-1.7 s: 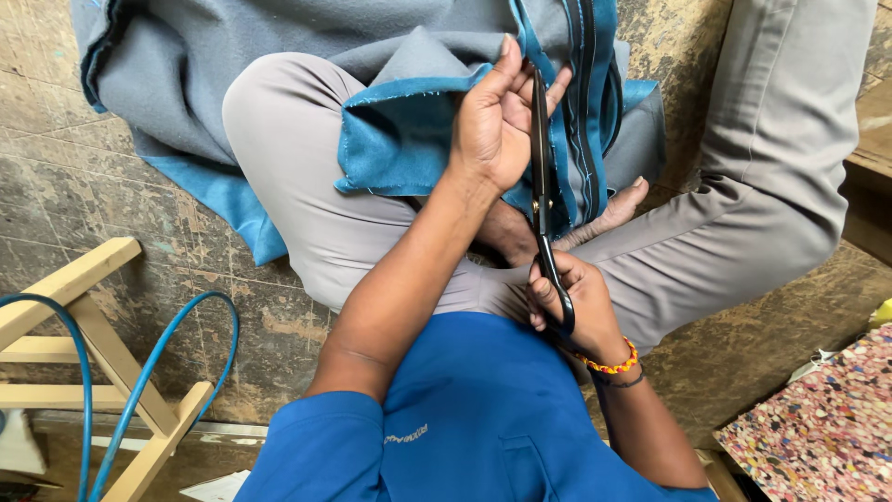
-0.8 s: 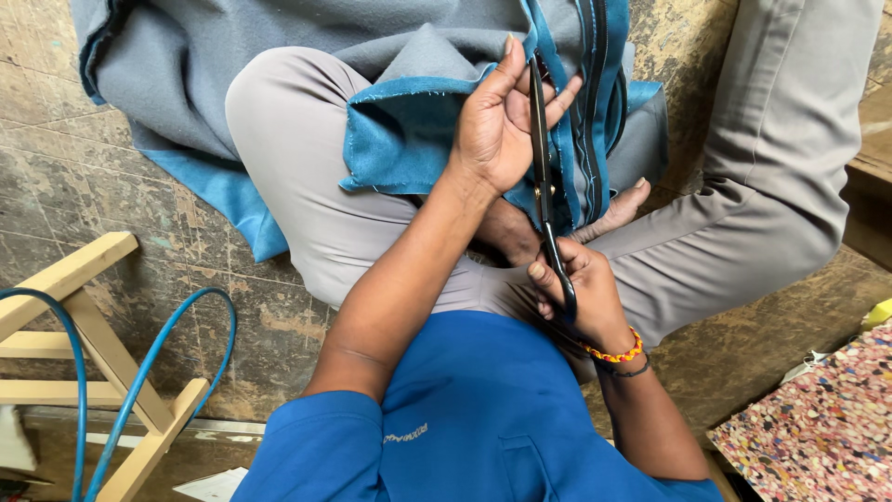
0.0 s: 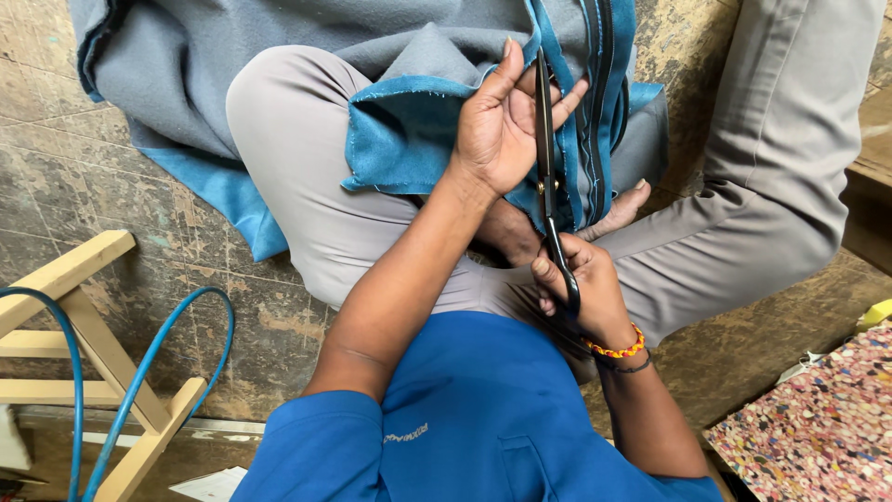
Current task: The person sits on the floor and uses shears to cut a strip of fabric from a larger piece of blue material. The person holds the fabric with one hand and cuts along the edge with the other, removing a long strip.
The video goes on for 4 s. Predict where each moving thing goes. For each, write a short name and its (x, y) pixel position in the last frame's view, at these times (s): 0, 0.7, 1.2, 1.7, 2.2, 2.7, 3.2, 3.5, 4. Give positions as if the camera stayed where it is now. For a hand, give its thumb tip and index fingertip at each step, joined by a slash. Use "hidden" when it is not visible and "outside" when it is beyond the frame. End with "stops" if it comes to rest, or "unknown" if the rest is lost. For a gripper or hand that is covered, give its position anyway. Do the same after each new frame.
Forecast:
black shears: (548, 185) (550, 196) (549, 184) (547, 185) (689, 56) outside outside outside outside
blue and grey zippered fabric: (383, 67) (384, 61) (383, 63) (382, 64) (383, 61) (382, 49) (382, 18) (384, 21) (381, 9)
left hand: (507, 47)/(527, 58) (512, 42)/(529, 47) (513, 46)/(529, 58) (516, 47)/(531, 61) (503, 60)/(526, 58) (516, 68)/(520, 66) (495, 33)/(500, 32) (501, 72)/(499, 65) (504, 35)/(504, 32)
right hand: (533, 260)/(539, 268) (540, 275)/(541, 278) (542, 259)/(544, 269) (537, 259)/(544, 272) (598, 124)/(632, 121) (571, 37)/(608, 40) (551, 41)/(584, 47) (538, 25)/(582, 27) outside

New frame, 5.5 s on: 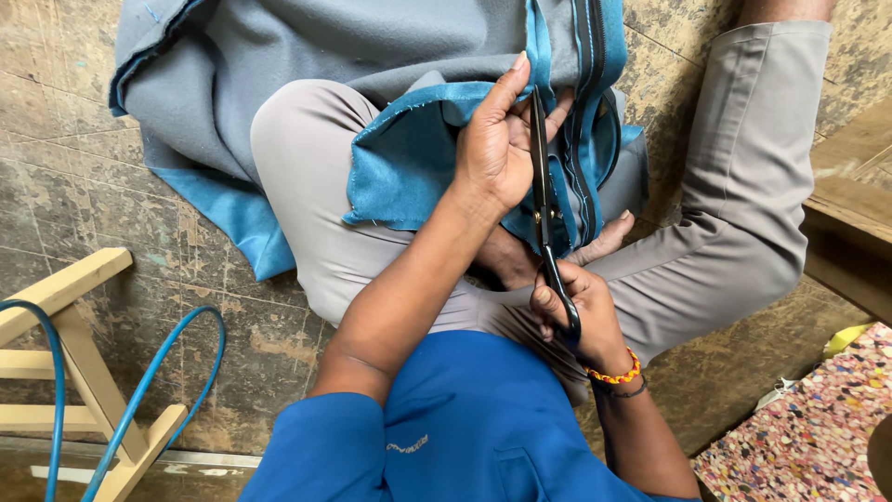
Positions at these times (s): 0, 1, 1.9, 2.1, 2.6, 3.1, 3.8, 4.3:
black shears: (545, 215) (556, 217) (567, 235) (556, 230) (556, 226) stops
left hand: (521, 66)/(529, 69) (532, 76)/(543, 73) (531, 77)/(541, 77) (526, 77)/(544, 79) (527, 81)/(553, 81) (528, 84)/(550, 89) (538, 95)/(550, 104) (535, 88)/(554, 92)
right hand: (537, 288)/(540, 295) (546, 291)/(547, 296) (566, 317)/(561, 314) (555, 310)/(551, 311) (551, 303)/(549, 306) (546, 299)/(552, 309) stops

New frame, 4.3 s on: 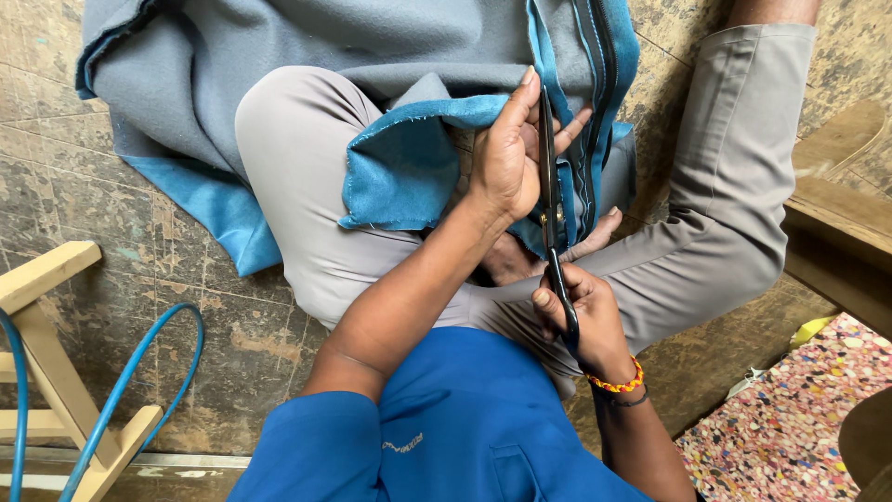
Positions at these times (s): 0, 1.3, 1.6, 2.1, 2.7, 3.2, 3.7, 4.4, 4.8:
black shears: (551, 218) (561, 212) (725, 80) (643, 14) (688, 56) (529, 223) (536, 215) stops
left hand: (529, 81)/(547, 86) (527, 78)/(548, 87) (533, 89)/(547, 89) (510, 66)/(520, 85) (500, 71)/(524, 74) (509, 80)/(526, 91) (514, 78)/(533, 93) (513, 78)/(536, 94) (541, 85)/(544, 96)
right hand: (536, 292)/(544, 299) (537, 285)/(553, 293) (610, 167)/(640, 166) (576, 62)/(612, 64) (606, 118)/(635, 127) (520, 298)/(520, 300) (523, 289)/(523, 295) (519, 284)/(523, 295) (527, 292)/(524, 296)

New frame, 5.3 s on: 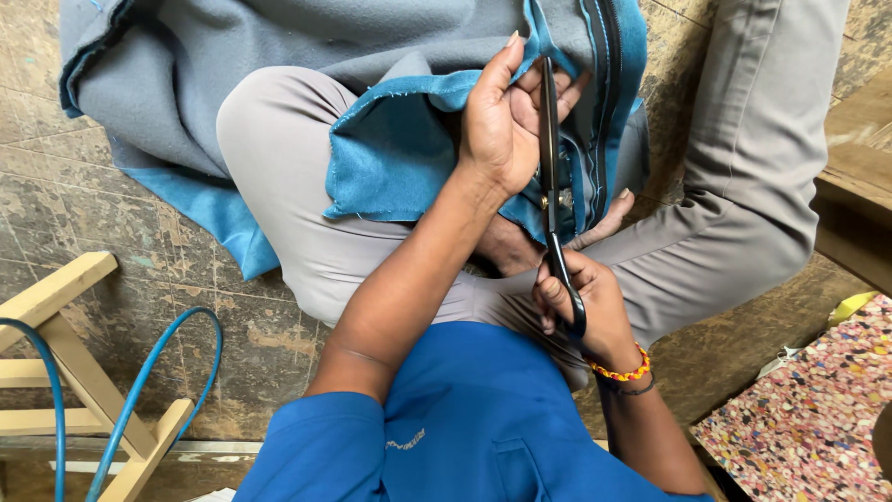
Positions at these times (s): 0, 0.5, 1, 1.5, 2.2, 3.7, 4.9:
black shears: (551, 199) (573, 215) (561, 232) (542, 219) (541, 214) (540, 213) (534, 207)
left hand: (512, 41)/(542, 48) (555, 60)/(556, 54) (518, 86)/(535, 113) (506, 78)/(546, 101) (505, 80)/(552, 102) (490, 76)/(571, 78) (486, 72)/(569, 77)
right hand: (543, 280)/(540, 283) (564, 301)/(557, 298) (559, 317)/(552, 316) (537, 299)/(536, 303) (531, 290)/(535, 296) stops

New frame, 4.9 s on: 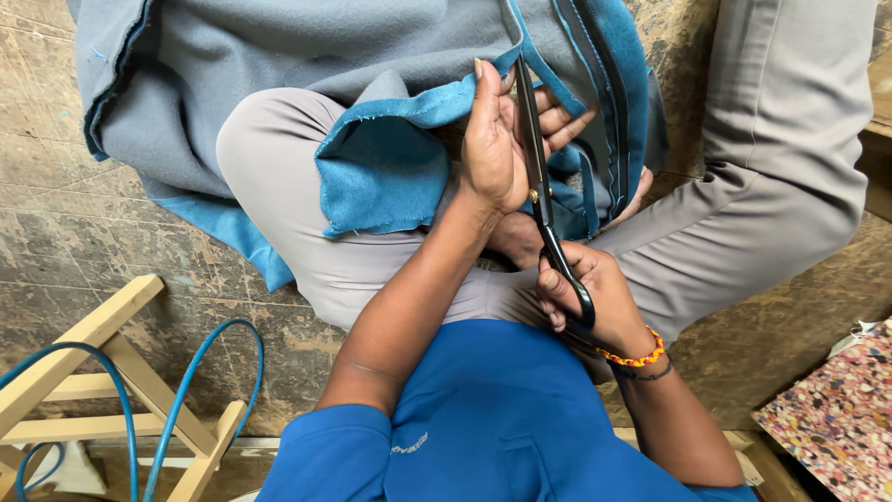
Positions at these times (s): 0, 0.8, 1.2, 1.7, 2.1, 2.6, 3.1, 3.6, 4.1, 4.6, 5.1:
black shears: (539, 195) (529, 192) (509, 208) (514, 197) (520, 196) (524, 196) (525, 191) (525, 190) (527, 191) (532, 191) (534, 199)
blue and grey zippered fabric: (372, 84) (372, 64) (361, 58) (370, 79) stops
left hand: (473, 64)/(561, 56) (463, 14)/(481, 23) (425, 21)/(438, 30) (466, 38)/(495, 50) (479, 50)/(507, 71) (470, 46)/(521, 59) (470, 52)/(526, 52) (469, 50)/(526, 49) (472, 52)/(528, 51) (458, 55)/(528, 41) (482, 33)/(511, 31)
right hand: (540, 274)/(543, 284) (528, 274)/(534, 281) (514, 292)/(523, 294) (514, 276)/(519, 290) (519, 273)/(522, 284) (518, 275)/(523, 284) (521, 268)/(524, 277) (522, 268)/(526, 280) (524, 268)/(529, 279) (525, 269)/(531, 279) (533, 279)/(537, 290)

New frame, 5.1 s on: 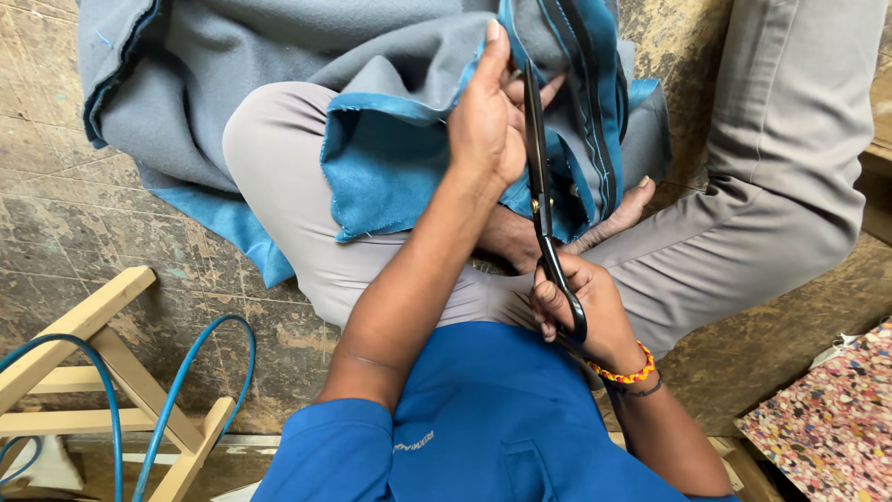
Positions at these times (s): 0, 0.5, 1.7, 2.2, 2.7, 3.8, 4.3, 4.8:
black shears: (541, 204) (563, 203) (532, 193) (529, 194) (530, 193) (534, 190) stops
left hand: (495, 36)/(524, 35) (516, 41)/(525, 41) (482, 43)/(518, 57) (478, 48)/(521, 60) (477, 44)/(521, 53) (481, 48)/(518, 73) (474, 47)/(528, 67) (474, 52)/(537, 66)
right hand: (538, 284)/(540, 295) (559, 291)/(556, 292) (525, 276)/(531, 286) (520, 276)/(527, 284) (526, 276)/(532, 286) (529, 272)/(533, 281) stops

